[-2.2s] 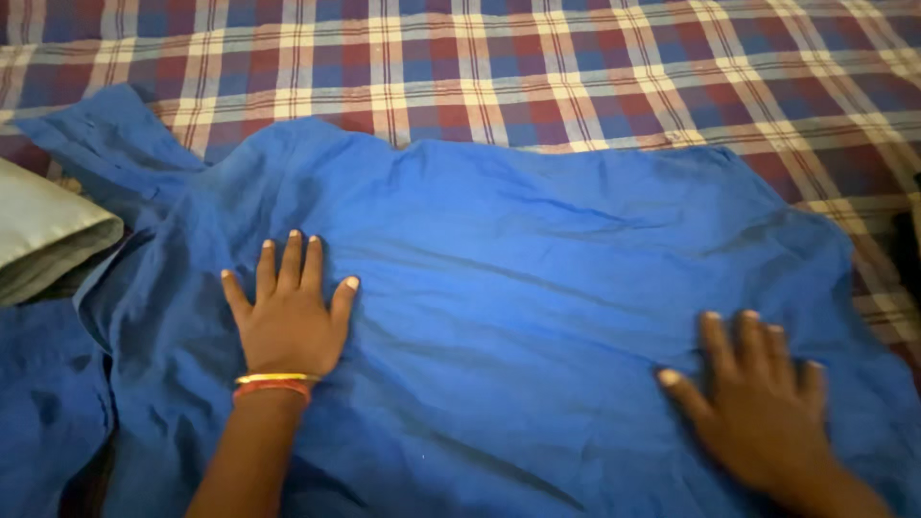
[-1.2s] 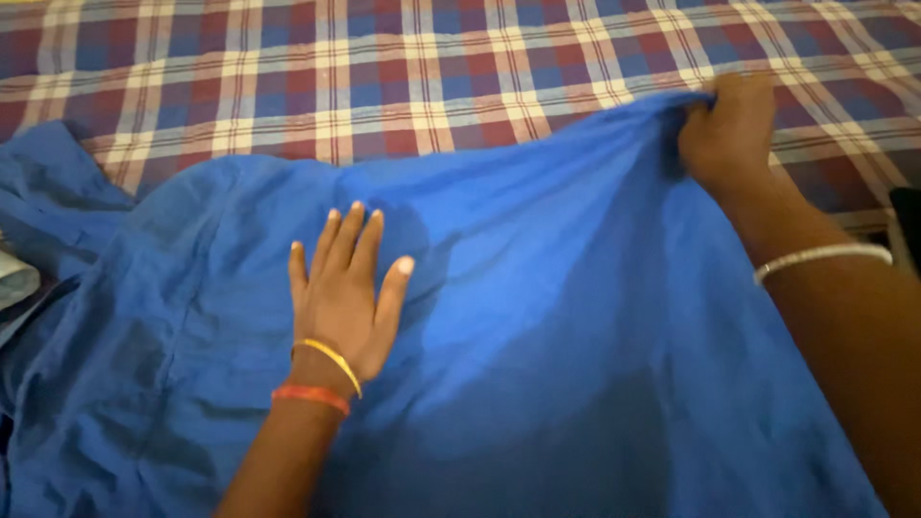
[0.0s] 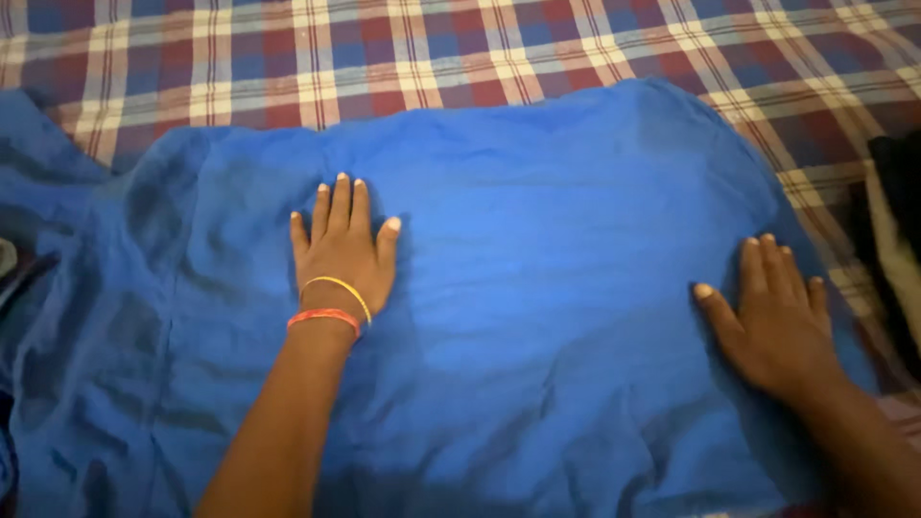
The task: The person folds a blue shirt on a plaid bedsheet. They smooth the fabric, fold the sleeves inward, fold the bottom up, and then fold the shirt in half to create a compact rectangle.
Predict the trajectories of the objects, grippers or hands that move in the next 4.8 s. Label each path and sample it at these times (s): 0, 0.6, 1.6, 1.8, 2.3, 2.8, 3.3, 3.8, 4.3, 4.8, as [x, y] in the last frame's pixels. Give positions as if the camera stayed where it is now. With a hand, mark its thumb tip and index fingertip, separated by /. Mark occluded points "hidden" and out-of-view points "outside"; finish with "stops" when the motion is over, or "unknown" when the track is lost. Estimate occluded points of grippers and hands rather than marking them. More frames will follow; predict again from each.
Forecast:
left hand: [397, 223]/[360, 178] [221, 452]/[163, 397] [429, 455]/[362, 404] [343, 471]/[266, 427] [364, 393]/[302, 345] [338, 406]/[285, 350] [385, 436]/[316, 389] [478, 449]/[429, 394] [471, 458]/[422, 403] [470, 462]/[421, 408]
right hand: [698, 287]/[752, 235] [666, 366]/[727, 313] [509, 452]/[556, 370] [561, 445]/[608, 369] [623, 410]/[688, 351] [623, 406]/[686, 348] [586, 398]/[642, 339] [718, 390]/[771, 336] [724, 438]/[778, 372] [628, 408]/[682, 337]

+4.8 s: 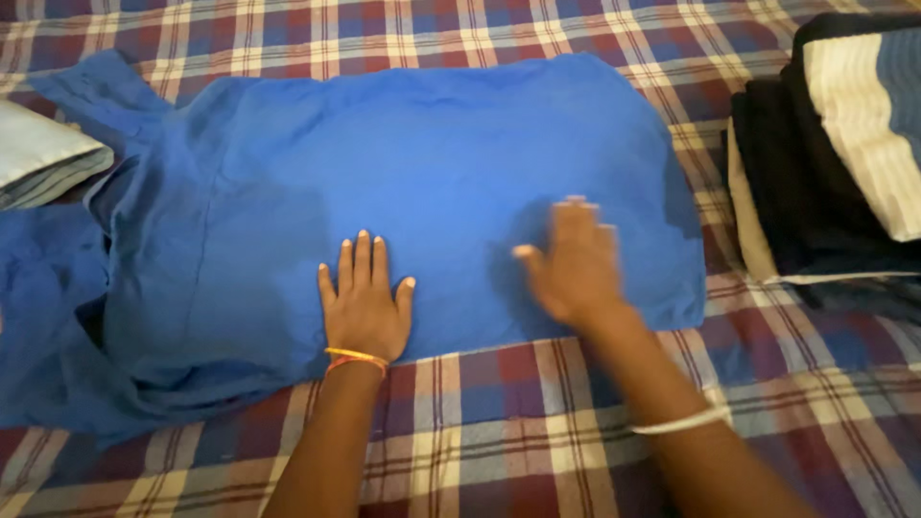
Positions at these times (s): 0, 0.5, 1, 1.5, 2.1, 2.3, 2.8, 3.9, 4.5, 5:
left hand: [407, 281]/[373, 241] [403, 279]/[371, 240] [404, 278]/[373, 236] [400, 275]/[369, 233] [468, 250]/[430, 208] [415, 250]/[377, 212] [288, 268]/[238, 242] [355, 251]/[318, 214] [270, 222]/[235, 186] [379, 232]/[350, 185]
right hand: [522, 246]/[564, 199] [602, 213]/[646, 181] [434, 252]/[451, 201] [586, 187]/[634, 160] [459, 263]/[474, 214] [456, 264]/[475, 215] [454, 256]/[477, 214] [395, 286]/[411, 231] [422, 257]/[447, 206] [423, 257]/[447, 204]

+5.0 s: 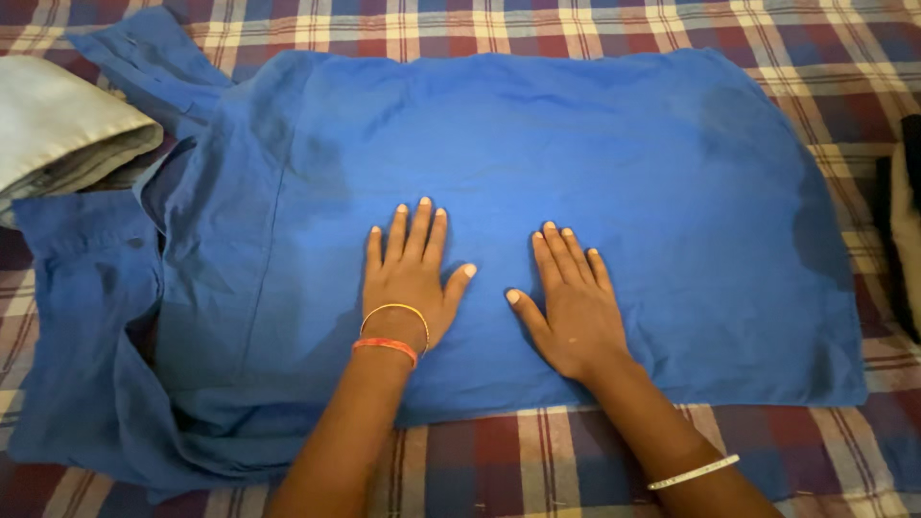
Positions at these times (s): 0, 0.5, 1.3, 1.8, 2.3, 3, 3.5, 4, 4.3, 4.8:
blue shirt: [468, 233] [468, 233] [468, 233] [468, 233] [468, 233] [455, 221] [468, 233] [472, 241] [473, 225] [464, 199]
left hand: [462, 260]/[430, 205] [332, 278]/[287, 235] [367, 376]/[351, 323] [310, 394]/[326, 375] [319, 399]/[321, 378] [277, 406]/[289, 365] [278, 416]/[279, 366] [257, 410]/[273, 382] [257, 388]/[265, 346] [268, 244]/[278, 222]
right hand: [513, 292]/[541, 231] [636, 276]/[692, 233] [717, 351]/[731, 312] [761, 378]/[753, 343] [743, 372]/[743, 357] [776, 354]/[773, 335] [784, 357]/[782, 333] [812, 360]/[805, 342] [839, 356]/[825, 338] [781, 246]/[784, 232]

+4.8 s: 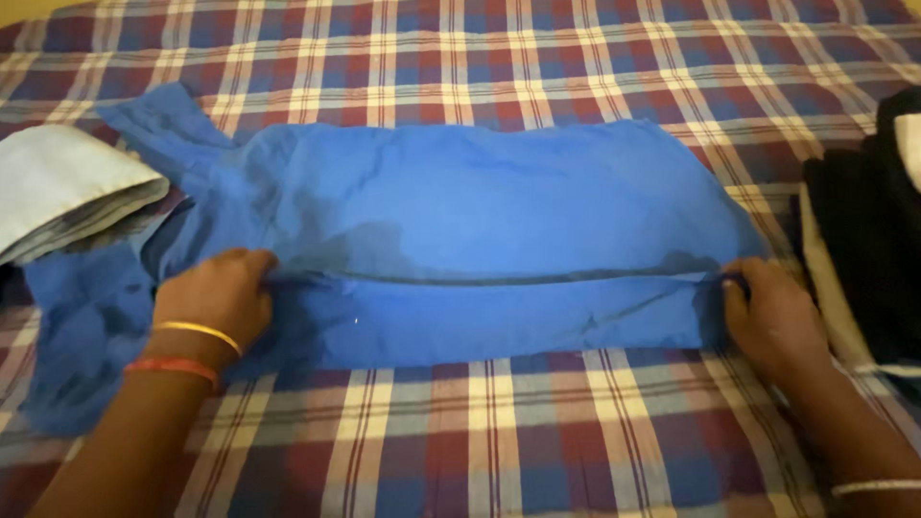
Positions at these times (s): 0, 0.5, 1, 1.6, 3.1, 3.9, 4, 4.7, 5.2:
left hand: [258, 291]/[268, 269] [272, 278]/[268, 260] [262, 267]/[263, 257] [459, 311]/[458, 258] [443, 326]/[430, 271] [377, 339]/[369, 280] [329, 345]/[322, 288] [374, 333]/[345, 284] [421, 326]/[407, 276]
right hand: [730, 281]/[733, 267] [719, 259]/[730, 265] [727, 254]/[741, 266] [560, 287]/[581, 239] [644, 275]/[702, 245] [536, 295]/[579, 255] [539, 296]/[582, 256] [543, 293]/[586, 252] [503, 320]/[527, 272]

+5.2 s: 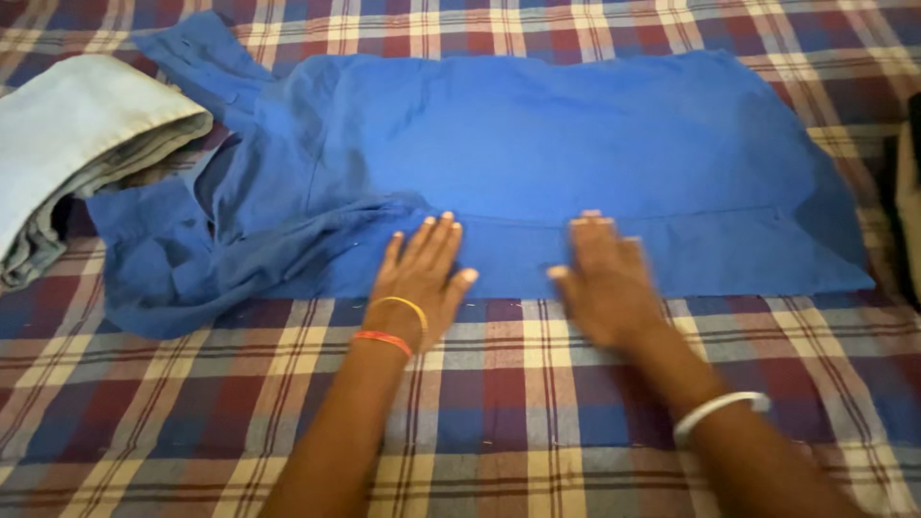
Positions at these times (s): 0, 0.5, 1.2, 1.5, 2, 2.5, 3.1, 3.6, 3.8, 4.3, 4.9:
blue shirt: [492, 180] [492, 180] [492, 180] [492, 180] [478, 173] [483, 181] [500, 179] [509, 180] [511, 183] stops
left hand: [471, 269]/[455, 219] [453, 272]/[438, 220] [446, 260]/[433, 218] [446, 258]/[431, 218] [438, 265]/[424, 220] [422, 258]/[410, 217] [424, 257]/[397, 215] [425, 258]/[403, 230] [424, 259]/[403, 225] [419, 264]/[396, 229] [416, 259]/[393, 230]
right hand: [553, 267]/[579, 219] [647, 242]/[705, 203] [699, 256]/[764, 228] [542, 231]/[556, 192] [213, 268]/[215, 242] [496, 47]/[478, 16] [557, 246]/[549, 222] [570, 189]/[612, 175] [548, 215]/[561, 202] [747, 175]/[734, 162] [806, 201]/[821, 203]

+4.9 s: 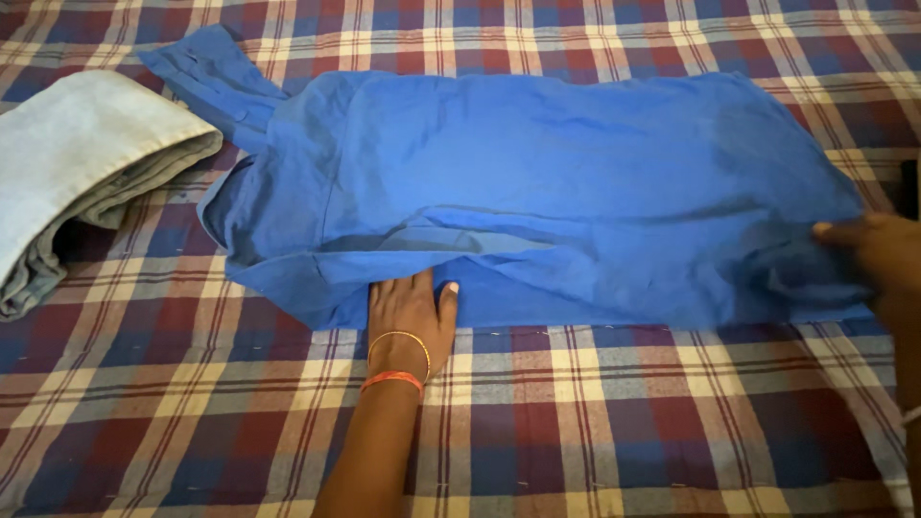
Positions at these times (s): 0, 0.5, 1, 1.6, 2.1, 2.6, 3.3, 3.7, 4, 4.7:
blue shirt: [532, 201] [531, 209] [533, 210] [552, 216] [555, 220] [557, 225] [557, 228] [551, 224] [550, 220] [549, 215]
left hand: [452, 286]/[425, 255] [453, 292]/[425, 263] [407, 276]/[407, 266] [312, 283]/[312, 293] [301, 294]/[289, 276] [277, 320]/[278, 298] [292, 315]/[299, 315] [285, 315]/[294, 305] [284, 310]/[290, 305] [280, 308]/[281, 292]
right hand: [825, 226]/[836, 227] [605, 247]/[609, 223] [519, 288]/[511, 259] [490, 296]/[502, 273] [487, 325]/[491, 306] [512, 351]/[515, 337] [508, 284]/[510, 271] [455, 228]/[462, 215] [466, 194]/[479, 194] [476, 187]/[504, 202]

